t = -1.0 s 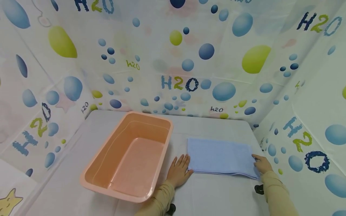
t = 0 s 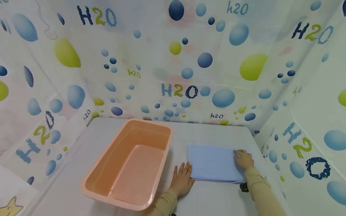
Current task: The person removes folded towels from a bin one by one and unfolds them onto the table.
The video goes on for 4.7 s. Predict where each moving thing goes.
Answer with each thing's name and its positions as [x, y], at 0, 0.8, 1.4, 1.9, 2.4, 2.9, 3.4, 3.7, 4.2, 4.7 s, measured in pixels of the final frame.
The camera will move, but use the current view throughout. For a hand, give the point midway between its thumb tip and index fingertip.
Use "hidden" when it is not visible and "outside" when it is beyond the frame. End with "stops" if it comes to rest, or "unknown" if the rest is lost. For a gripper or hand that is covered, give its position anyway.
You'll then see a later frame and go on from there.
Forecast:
light blue towel: [222, 164] [222, 164] [220, 164] [217, 165] [214, 170] [213, 169] [212, 170] [211, 170] [211, 170] [214, 171]
left hand: [189, 172] [214, 189] [208, 183] [200, 176] [192, 164] [196, 169] [203, 177] [198, 174] [196, 170] [195, 163]
right hand: [231, 154] [213, 153] [216, 151] [220, 154] [221, 162] [219, 162] [217, 157] [217, 157] [218, 157] [221, 161]

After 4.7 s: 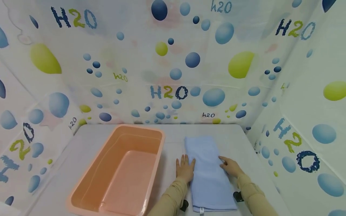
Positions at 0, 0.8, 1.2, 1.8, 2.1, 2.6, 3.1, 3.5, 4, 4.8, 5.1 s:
left hand: [189, 164] [184, 165] [184, 169] [185, 171] stops
right hand: [215, 161] [214, 162] [194, 158] [182, 158] [183, 158] [186, 155] [189, 160] [194, 159] [207, 161] [226, 166] [233, 167]

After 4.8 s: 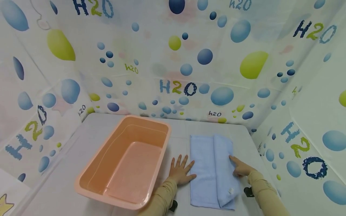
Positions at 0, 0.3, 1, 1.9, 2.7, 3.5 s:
light blue towel: [213, 170] [217, 171] [223, 172] hidden [221, 172] [216, 171]
right hand: [229, 165] [236, 167] [245, 167] unknown

